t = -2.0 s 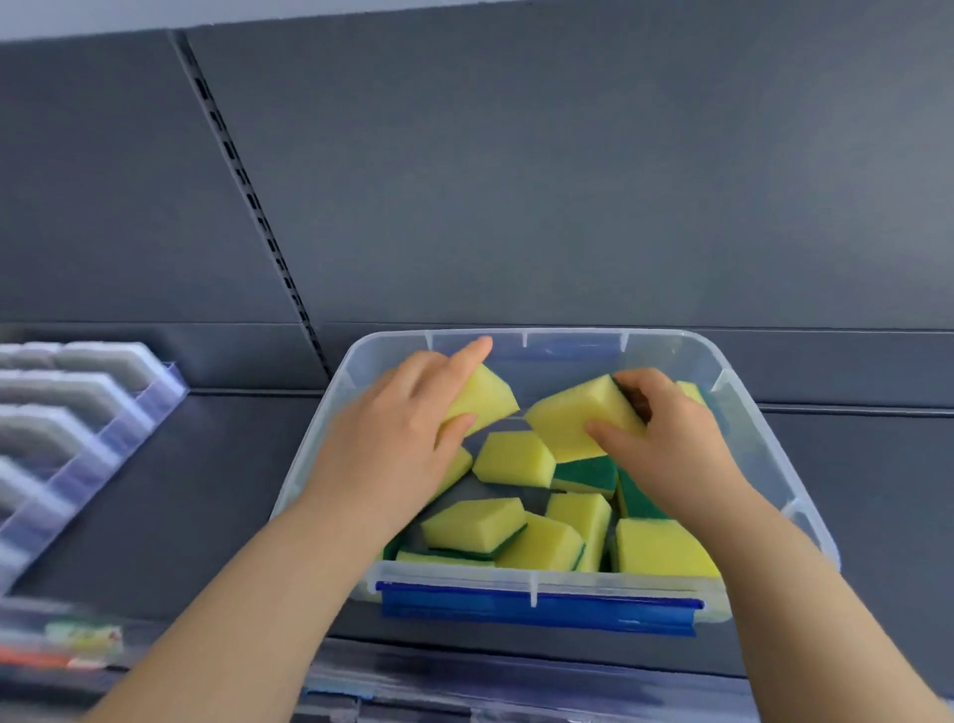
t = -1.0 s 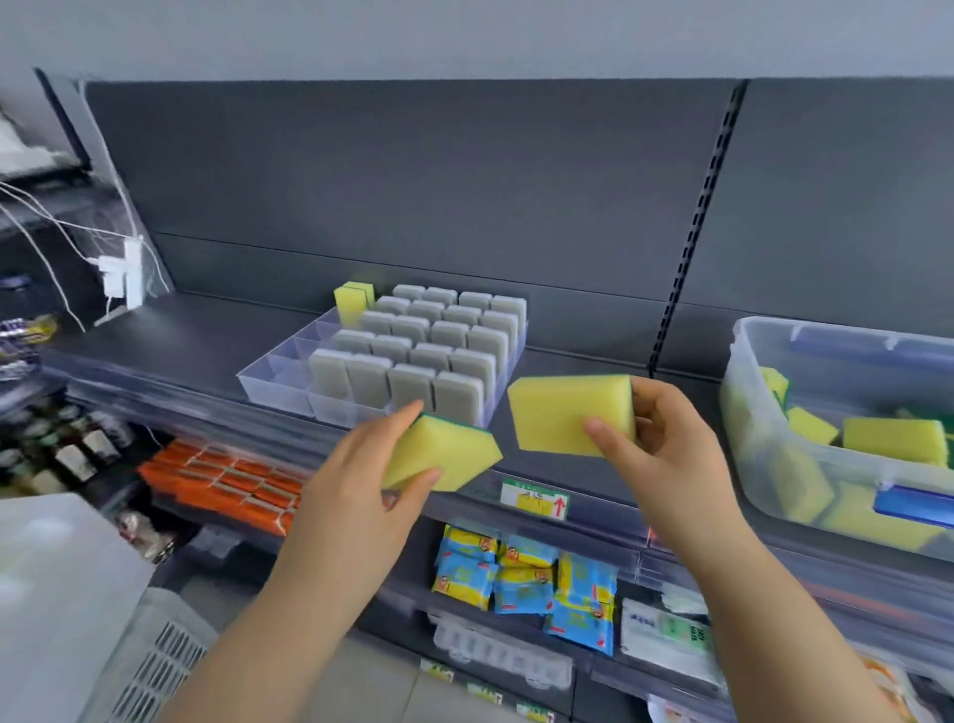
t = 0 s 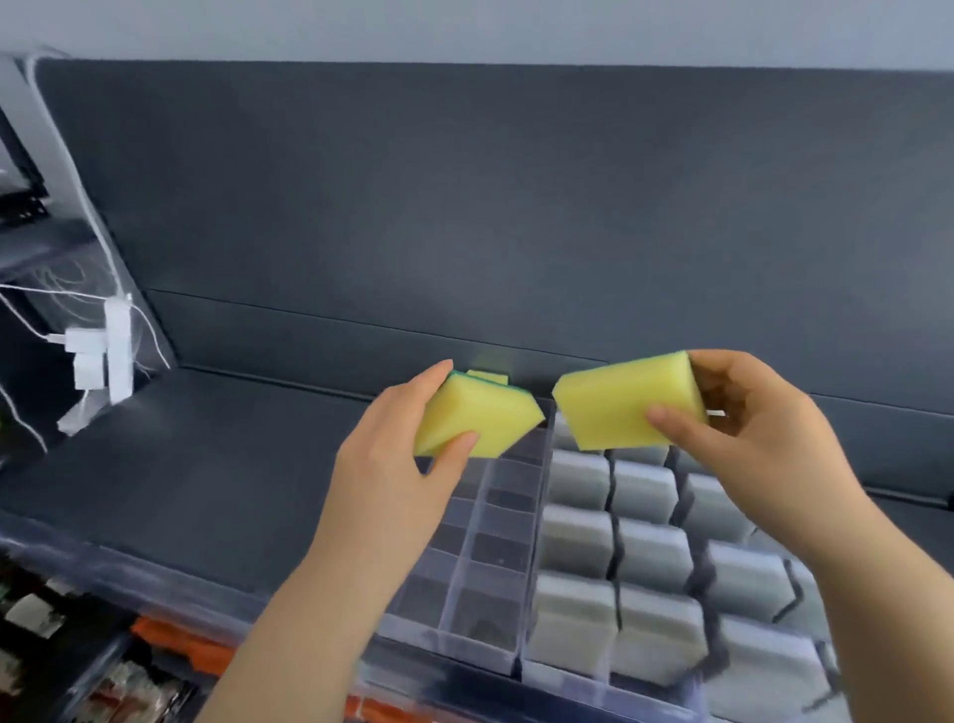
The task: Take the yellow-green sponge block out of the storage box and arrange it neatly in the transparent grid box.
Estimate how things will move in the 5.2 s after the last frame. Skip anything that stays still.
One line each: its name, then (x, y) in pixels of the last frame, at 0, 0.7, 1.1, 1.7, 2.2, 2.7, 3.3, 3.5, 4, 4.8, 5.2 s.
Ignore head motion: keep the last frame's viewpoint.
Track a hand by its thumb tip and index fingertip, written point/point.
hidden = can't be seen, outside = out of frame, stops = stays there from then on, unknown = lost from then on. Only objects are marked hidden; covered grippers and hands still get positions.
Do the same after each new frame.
yellow-green sponge: (477, 416) (405, 376) (389, 372) (367, 372) (344, 376) (341, 381) (514, 358) (521, 374) (522, 387) (515, 415) (515, 415)
yellow-green sponge: (629, 401) (543, 380) (527, 344) (516, 374) (509, 387) (511, 400) (514, 386) stops
left hand: (471, 438)/(454, 359) (399, 392)/(397, 331) (385, 388)/(380, 329) (362, 388)/(355, 333) (339, 393)/(330, 338) (337, 397)/(327, 344) (515, 352)/(530, 315) (521, 367)/(536, 332) (524, 377)/(540, 346) (503, 367)/(513, 359) (480, 330)/(494, 321)
right hand: (647, 411)/(665, 363) (568, 383)/(591, 332) (549, 341)/(545, 300) (541, 366)/(517, 340) (536, 374)/(519, 356) (532, 381)/(526, 367) (549, 365)/(543, 342) (554, 366)/(547, 342) (557, 375)/(550, 346) (547, 384)/(543, 366) (541, 356)/(555, 320)

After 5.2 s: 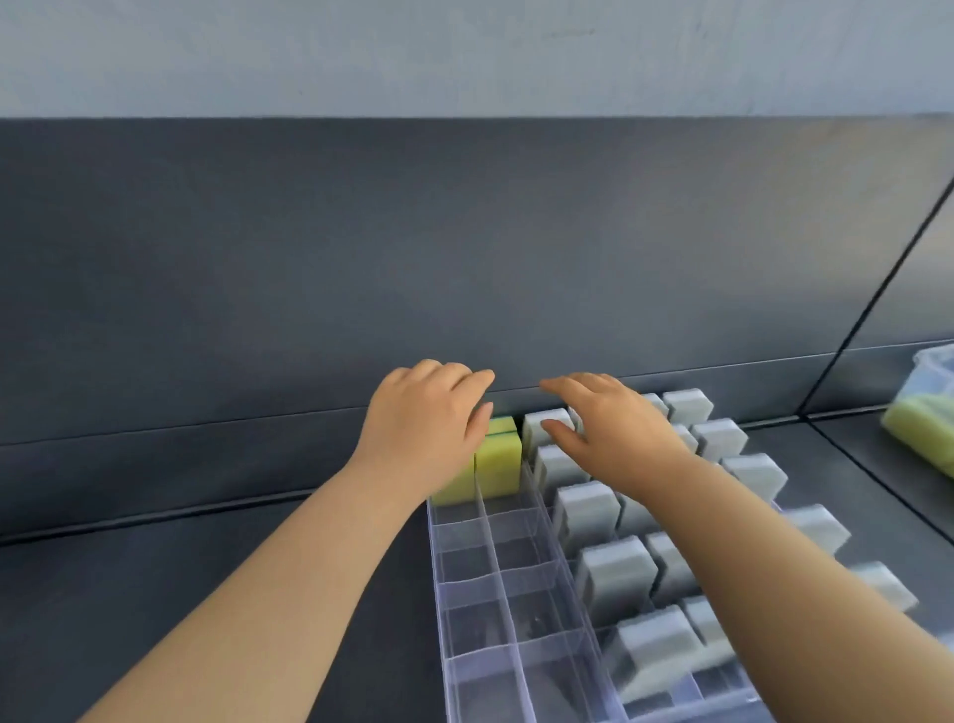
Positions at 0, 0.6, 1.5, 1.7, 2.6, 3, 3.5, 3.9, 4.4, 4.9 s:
left hand: (482, 404)/(480, 386) outside/(927, 596) outside outside outside outside outside outside outside outside
right hand: (544, 411)/(539, 369) outside outside outside outside outside outside outside outside outside

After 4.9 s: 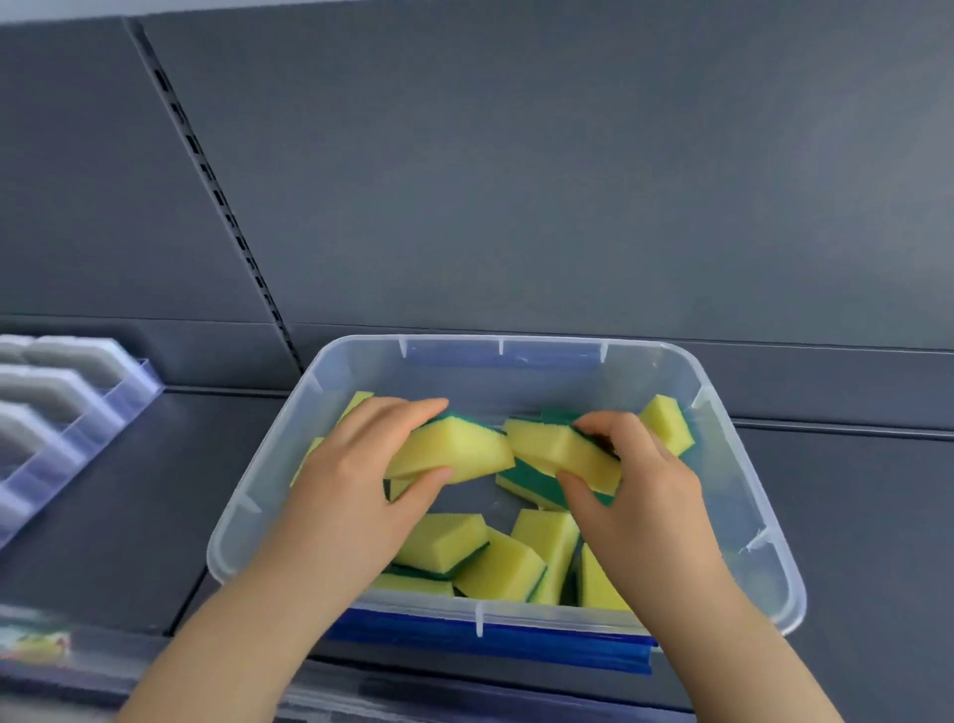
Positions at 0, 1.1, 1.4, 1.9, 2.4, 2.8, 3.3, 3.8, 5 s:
yellow-green sponge: (563, 455) outside outside outside outside outside outside outside outside
yellow-green sponge: (450, 449) hidden outside outside outside outside outside outside outside
left hand: (450, 472)/(446, 403) outside outside outside outside outside outside outside outside
right hand: (563, 470)/(568, 427) outside outside outside outside outside outside outside outside

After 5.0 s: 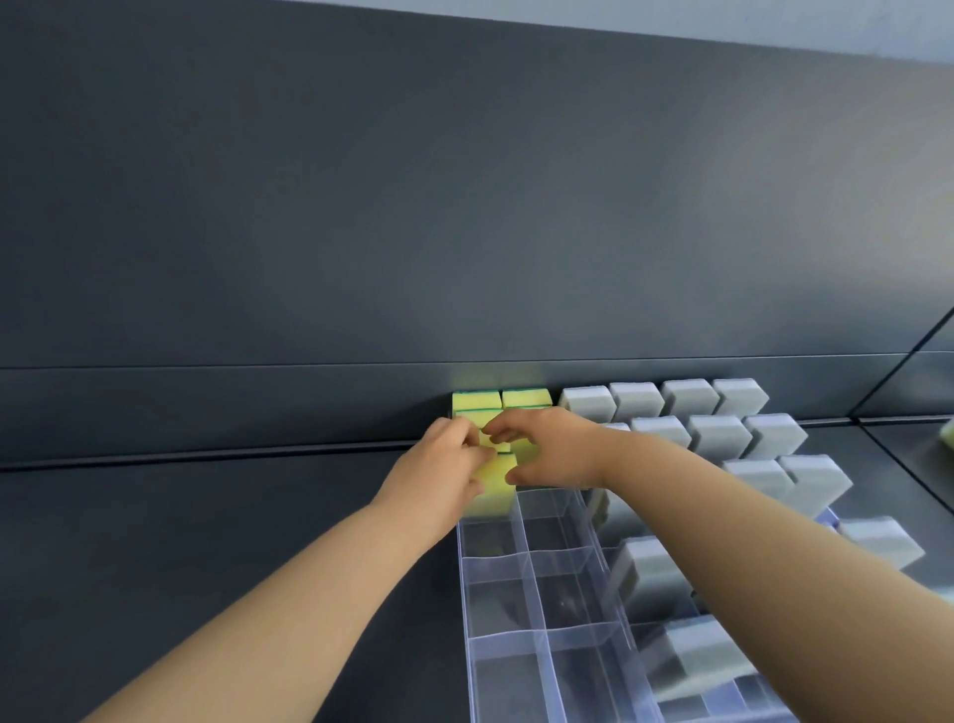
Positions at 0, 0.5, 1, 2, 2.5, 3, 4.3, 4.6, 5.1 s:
left hand: (484, 474)/(495, 436) (470, 466)/(464, 449) (857, 600)/(818, 525) outside outside outside outside outside outside
right hand: (506, 474)/(482, 427) (492, 448)/(486, 402) (868, 598)/(837, 496) outside outside outside outside outside outside

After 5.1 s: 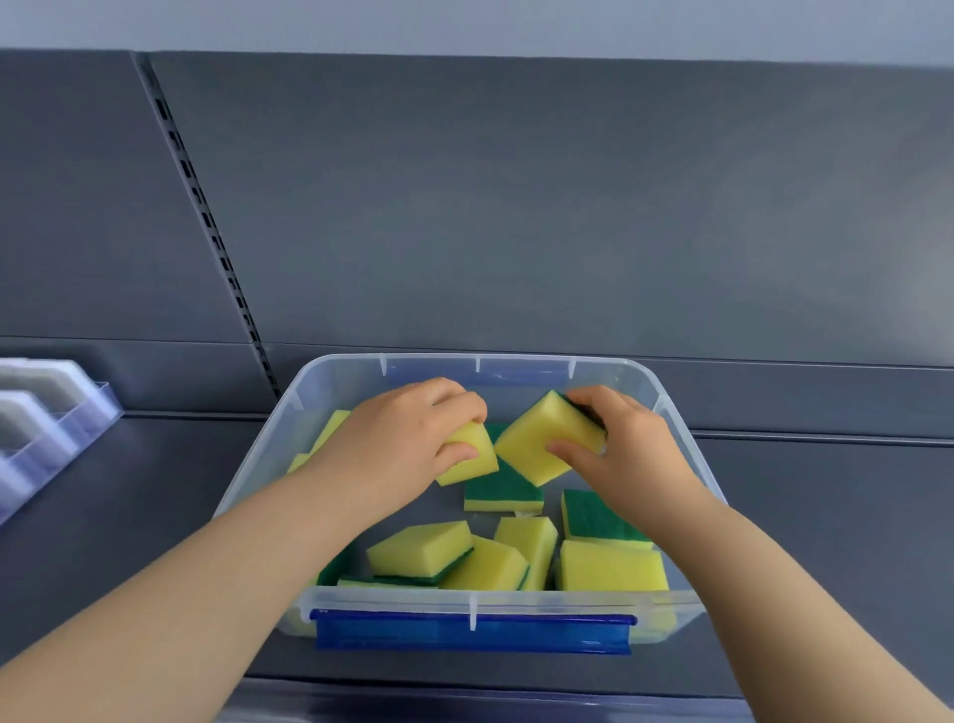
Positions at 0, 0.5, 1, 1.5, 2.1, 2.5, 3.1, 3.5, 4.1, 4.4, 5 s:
yellow-green sponge: (549, 438) (418, 455) outside outside outside outside outside outside outside outside outside
yellow-green sponge: (467, 453) (316, 475) outside outside outside outside outside outside outside outside outside
left hand: (473, 452)/(476, 422) (304, 483)/(304, 432) outside outside outside outside outside outside outside outside outside
right hand: (547, 438)/(560, 387) (433, 479)/(462, 430) outside outside outside outside outside outside outside outside outside

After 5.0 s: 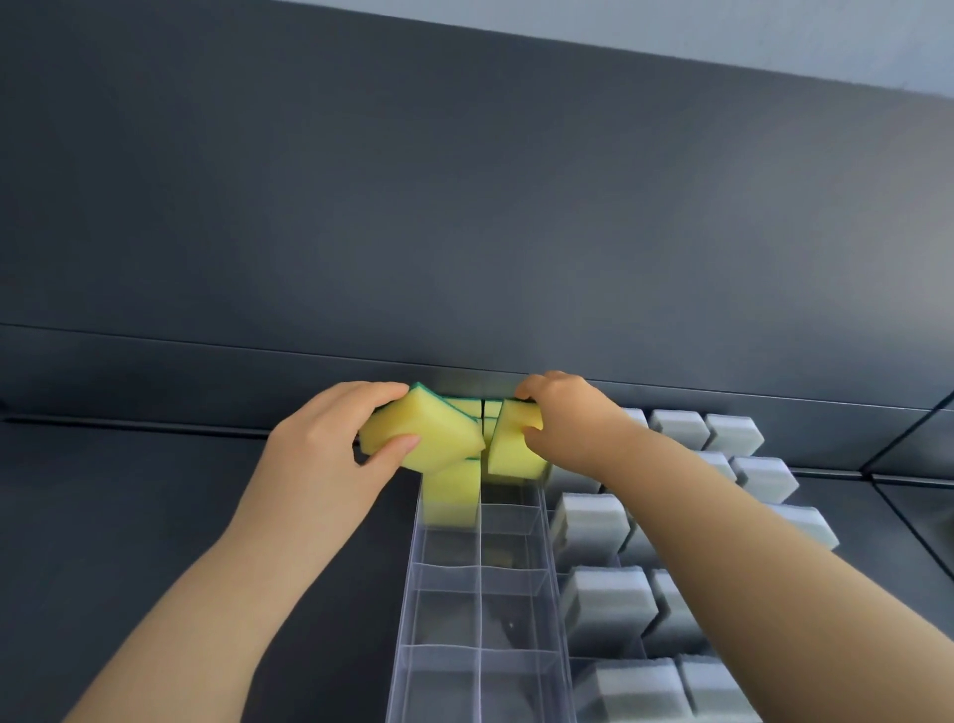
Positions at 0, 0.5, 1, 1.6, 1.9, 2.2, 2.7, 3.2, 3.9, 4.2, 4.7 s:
yellow-green sponge: (517, 440) (514, 445) (507, 460) (512, 472) (524, 473) stops
yellow-green sponge: (422, 428) (412, 430) (415, 436) (455, 435) (510, 452) (515, 461) (516, 475) (513, 498) stops
left hand: (408, 444)/(405, 390) (398, 446)/(393, 393) (401, 452)/(395, 399) (447, 442)/(446, 394) (512, 443)/(518, 399) (526, 445)/(532, 406) (524, 456)/(525, 431) (531, 467)/(527, 444) (571, 559)/(553, 522) outside outside
right hand: (535, 424)/(517, 391) (525, 426)/(503, 396) (513, 441)/(505, 417) (519, 439)/(507, 408) (564, 439)/(544, 418) (569, 454)/(545, 435) (564, 455)/(545, 440) (561, 455)/(546, 436) (649, 523)/(633, 455) outside/(671, 682) outside

